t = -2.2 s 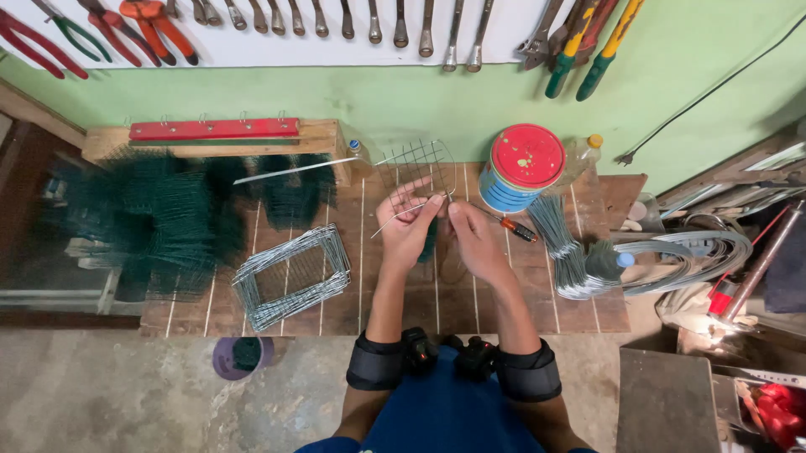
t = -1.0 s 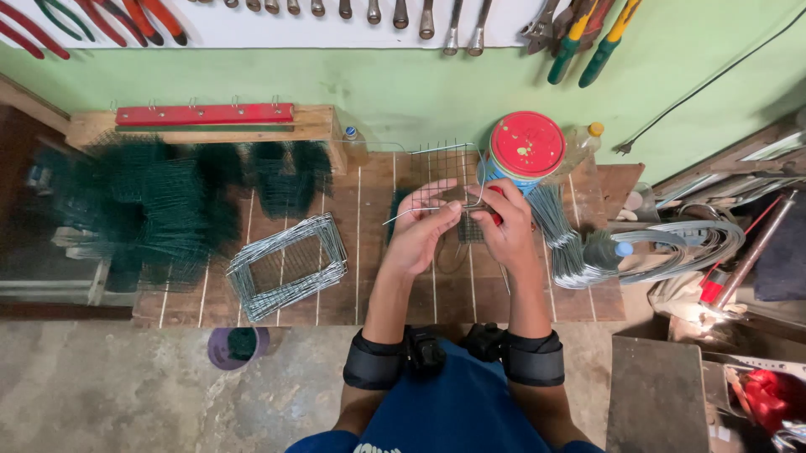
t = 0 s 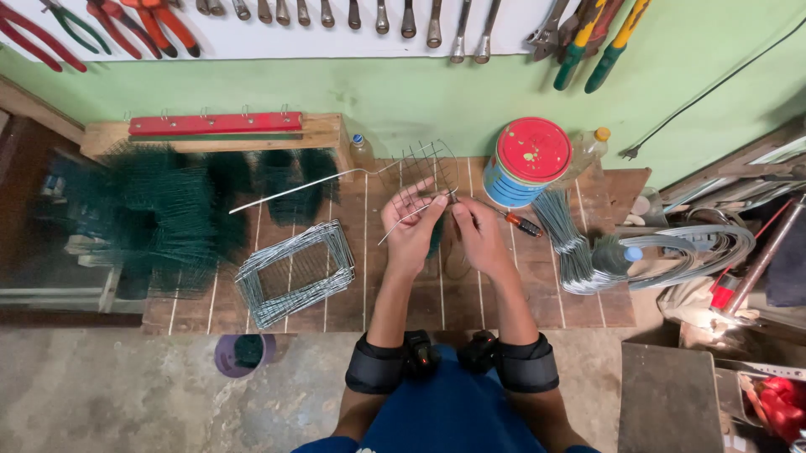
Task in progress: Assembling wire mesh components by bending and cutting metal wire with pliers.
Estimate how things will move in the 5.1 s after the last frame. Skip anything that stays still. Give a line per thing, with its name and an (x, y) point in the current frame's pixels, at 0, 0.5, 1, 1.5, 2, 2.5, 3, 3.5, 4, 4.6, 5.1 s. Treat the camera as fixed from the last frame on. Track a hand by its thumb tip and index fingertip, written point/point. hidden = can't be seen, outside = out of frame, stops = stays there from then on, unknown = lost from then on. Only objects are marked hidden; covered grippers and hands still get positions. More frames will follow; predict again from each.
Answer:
wire mesh panel with bent wire frame: (421, 174) (424, 182) (430, 180) (445, 188) (454, 187) (444, 182) (443, 183) (438, 188) (452, 186) (442, 178) (441, 178)
small red-handled pliers: (460, 208) (454, 209) (475, 207) (477, 210) (490, 210) (483, 218) (492, 218) (489, 214) (496, 211) (476, 207) (475, 211)
left hand: (441, 201)/(431, 180) (437, 197)/(430, 180) (432, 204)/(433, 184) (442, 214)/(449, 195) (457, 217)/(458, 193) (457, 218)/(454, 190) (453, 217)/(452, 192) (446, 221)/(444, 208) (423, 203)/(428, 196) (425, 220)/(415, 195) (425, 215)/(411, 191)
right hand: (457, 206)/(456, 218) (453, 205)/(445, 217) (450, 219)/(456, 191) (463, 231)/(470, 207) (472, 229)/(489, 214) (463, 224)/(486, 216) (478, 209)/(474, 202) (473, 202)/(483, 220) (481, 203)/(480, 214) (459, 207)/(461, 224) (456, 207)/(459, 220)

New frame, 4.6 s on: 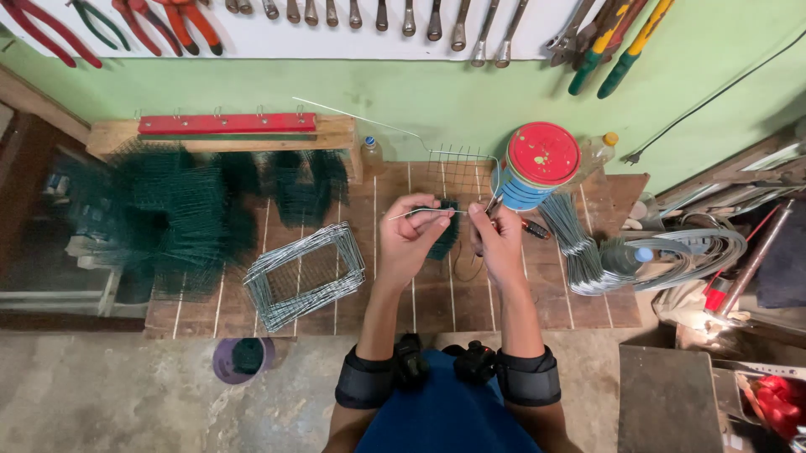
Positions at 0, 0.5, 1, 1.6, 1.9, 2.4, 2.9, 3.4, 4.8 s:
wire mesh panel with bent wire frame: (460, 180) (458, 180) (460, 183) (437, 183) (431, 180) (444, 185) (459, 178) (489, 181) (504, 186)
small red-handled pliers: (492, 209) (492, 213) (494, 216) (481, 221) (455, 221) (454, 223) (484, 221) (503, 219) (515, 222)
left hand: (443, 222)/(433, 197) (442, 217)/(428, 193) (445, 214)/(430, 200) (436, 220)/(439, 197) (436, 213)/(438, 191) (442, 211)/(446, 196) (456, 217)/(457, 193) (483, 218)/(487, 192) (500, 217)/(504, 196)
right hand: (475, 209)/(478, 226) (474, 209)/(475, 222) (475, 209)/(481, 226) (467, 219)/(468, 215) (457, 224)/(449, 228) (457, 220)/(455, 242) (474, 223)/(476, 213) (494, 222)/(492, 215) (507, 226)/(501, 211)

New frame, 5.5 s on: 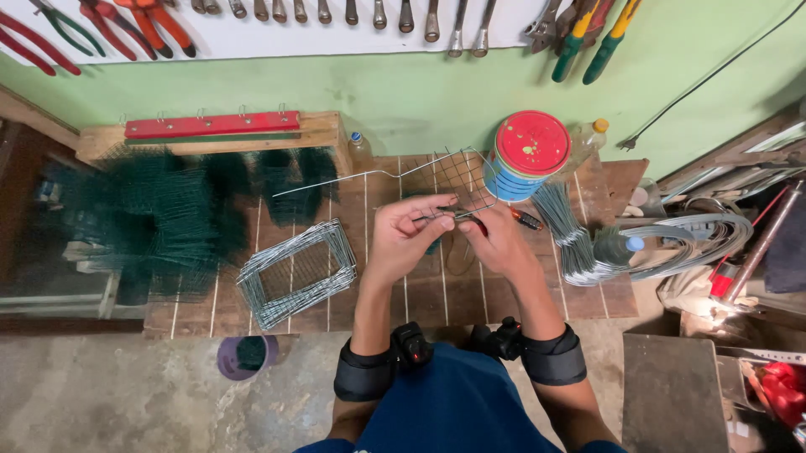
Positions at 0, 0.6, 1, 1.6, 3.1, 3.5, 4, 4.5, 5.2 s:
wire mesh panel with bent wire frame: (457, 182) (457, 184) (451, 196) (452, 177) (454, 189) (454, 184) (458, 189) (468, 229) (454, 183)
small red-handled pliers: (470, 219) (467, 222) (459, 224) (467, 221) (477, 223) (478, 225) (520, 230) (501, 200) (509, 189)
left hand: (448, 221)/(451, 197) (444, 218)/(447, 199) (437, 214)/(443, 202) (440, 218)/(443, 190) (447, 231)/(452, 203) (447, 223)/(447, 189) (448, 227)/(425, 202) (443, 238)/(410, 163) (430, 160)/(393, 112)
right hand: (460, 226)/(464, 212) (455, 225)/(466, 225) (450, 221)/(451, 225) (455, 227)/(462, 210) (459, 236)/(469, 221) (456, 242)/(469, 210) (488, 245)/(508, 222) (481, 202)/(475, 198) (483, 180)/(503, 199)

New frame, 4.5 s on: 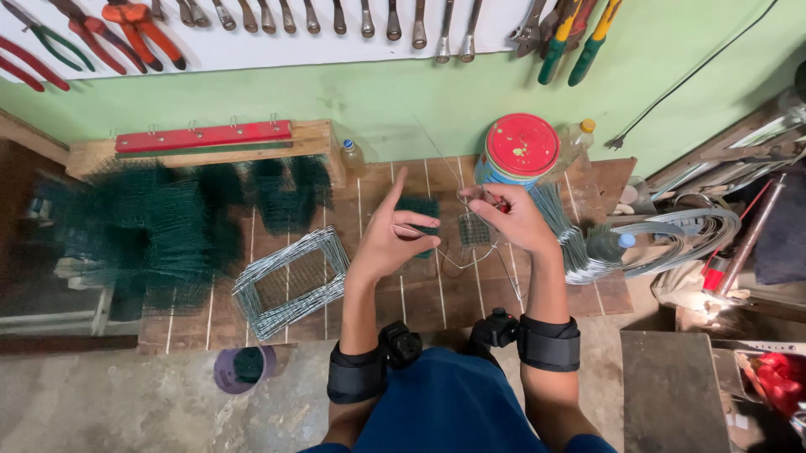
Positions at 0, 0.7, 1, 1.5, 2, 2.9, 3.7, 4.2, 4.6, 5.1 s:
wire mesh panel with bent wire frame: (461, 232) (446, 187) (465, 155) (446, 162) (431, 163) (419, 155) (430, 179) (429, 165) (438, 168) (431, 167)
small red-handled pliers: (492, 203) (500, 191) (519, 198) (501, 212) (490, 214) (445, 204) (444, 230) (456, 205) (460, 209) (451, 208)
left hand: (436, 242)/(401, 169) (420, 165)/(383, 119) (455, 200)/(428, 148) (450, 206)/(441, 169) (438, 197)/(425, 176) (426, 189)/(418, 164) (423, 193)/(428, 179) (429, 199)/(426, 173) stops
right hand: (472, 205)/(466, 201) (474, 183)/(494, 201) (507, 178)/(496, 183) (489, 189)/(482, 202) (468, 195)/(462, 196) (445, 203)/(436, 200) (444, 197)/(442, 223) (444, 207)/(452, 196) (447, 208)/(448, 200) (445, 204)/(441, 216)

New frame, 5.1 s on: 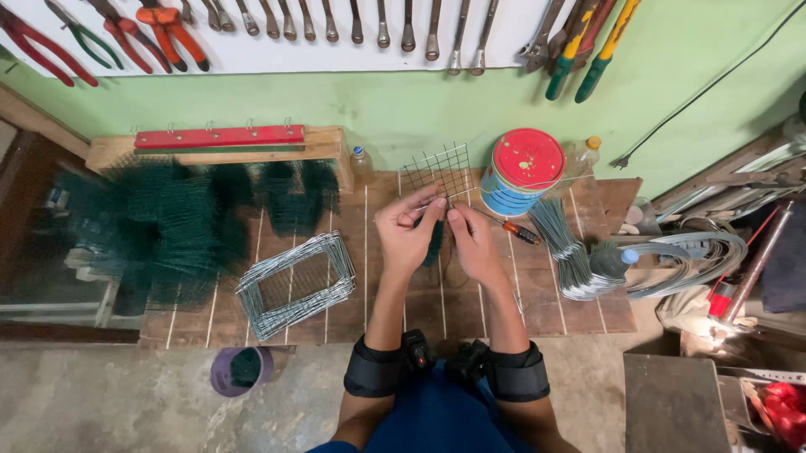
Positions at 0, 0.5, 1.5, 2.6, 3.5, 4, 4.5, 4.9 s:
wire mesh panel with bent wire frame: (440, 175) (432, 168) (452, 193) (441, 171) (460, 180) (456, 182) stops
small red-handled pliers: (457, 216) (465, 215) (475, 227) (473, 227) (514, 220) (510, 226) stops
left hand: (440, 203)/(437, 185) (438, 203)/(431, 178) (444, 220)/(448, 194) (444, 201)/(435, 176) (458, 229)/(453, 188) (448, 213)/(448, 195) (443, 218)/(446, 193) (443, 218)/(445, 195)
right hand: (452, 212)/(447, 223) (451, 212)/(455, 202) (456, 234)/(458, 212) (447, 231)/(463, 216) (504, 205)/(497, 210) (496, 210)/(490, 215) stops

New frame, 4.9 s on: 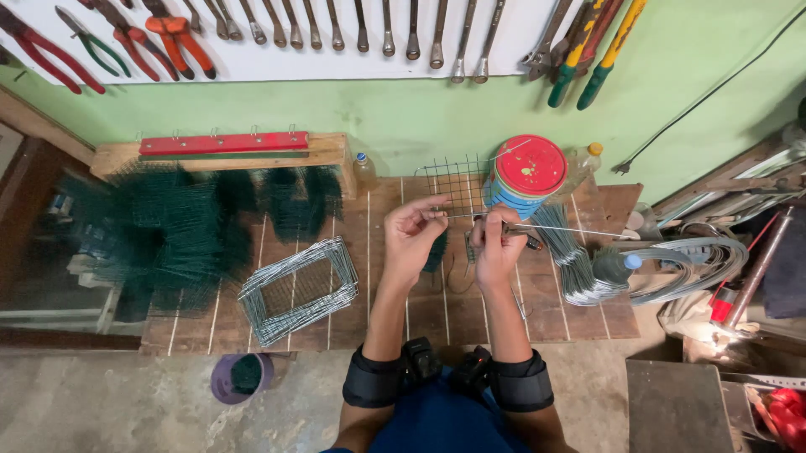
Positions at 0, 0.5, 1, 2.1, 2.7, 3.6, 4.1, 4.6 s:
wire mesh panel with bent wire frame: (452, 187) (455, 188) (462, 194) (459, 195) (438, 184) (423, 181) (421, 183) (431, 182)
small red-handled pliers: (509, 229) (509, 228) (520, 243) (511, 245) (492, 225) (474, 228) (473, 230) (483, 235)
left hand: (443, 221)/(445, 198) (456, 231)/(455, 196) (466, 230)/(465, 199) (454, 225)/(454, 204) (452, 223)/(443, 190) (435, 216)/(425, 187) (435, 212)/(424, 189) (445, 214)/(436, 189)
right hand: (493, 215)/(491, 221) (498, 215)/(493, 219) (507, 223)/(500, 229) (495, 225)/(488, 230) (479, 212)/(471, 218) (459, 214)/(451, 218) (455, 214)/(444, 212) (459, 219)/(457, 217)

